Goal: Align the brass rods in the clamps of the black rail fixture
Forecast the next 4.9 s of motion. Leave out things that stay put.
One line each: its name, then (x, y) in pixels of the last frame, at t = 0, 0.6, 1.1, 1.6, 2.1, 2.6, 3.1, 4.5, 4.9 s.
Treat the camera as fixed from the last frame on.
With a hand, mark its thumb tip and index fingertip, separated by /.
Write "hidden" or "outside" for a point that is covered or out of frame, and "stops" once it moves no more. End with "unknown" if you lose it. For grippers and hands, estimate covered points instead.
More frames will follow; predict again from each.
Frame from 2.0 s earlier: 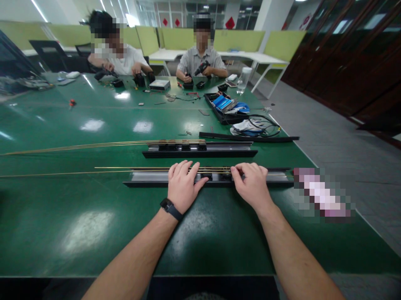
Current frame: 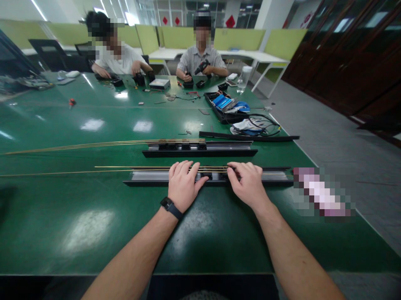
black rail fixture with clamps: (209, 178) (212, 178) (218, 178) stops
bunch of thin brass rods: (163, 168) (164, 169) (171, 169) (175, 168) (174, 168) stops
left hand: (206, 177)/(200, 165) (207, 177)/(201, 166) (213, 177)/(207, 166) (216, 176)/(211, 166) (216, 177)/(209, 162) (217, 177)/(209, 164) stops
right hand: (228, 170)/(227, 166) (221, 175)/(227, 167) (228, 175)/(233, 167) (231, 174)/(236, 167) (235, 171)/(237, 166) (240, 168)/(240, 169) (240, 169)/(240, 170) stops

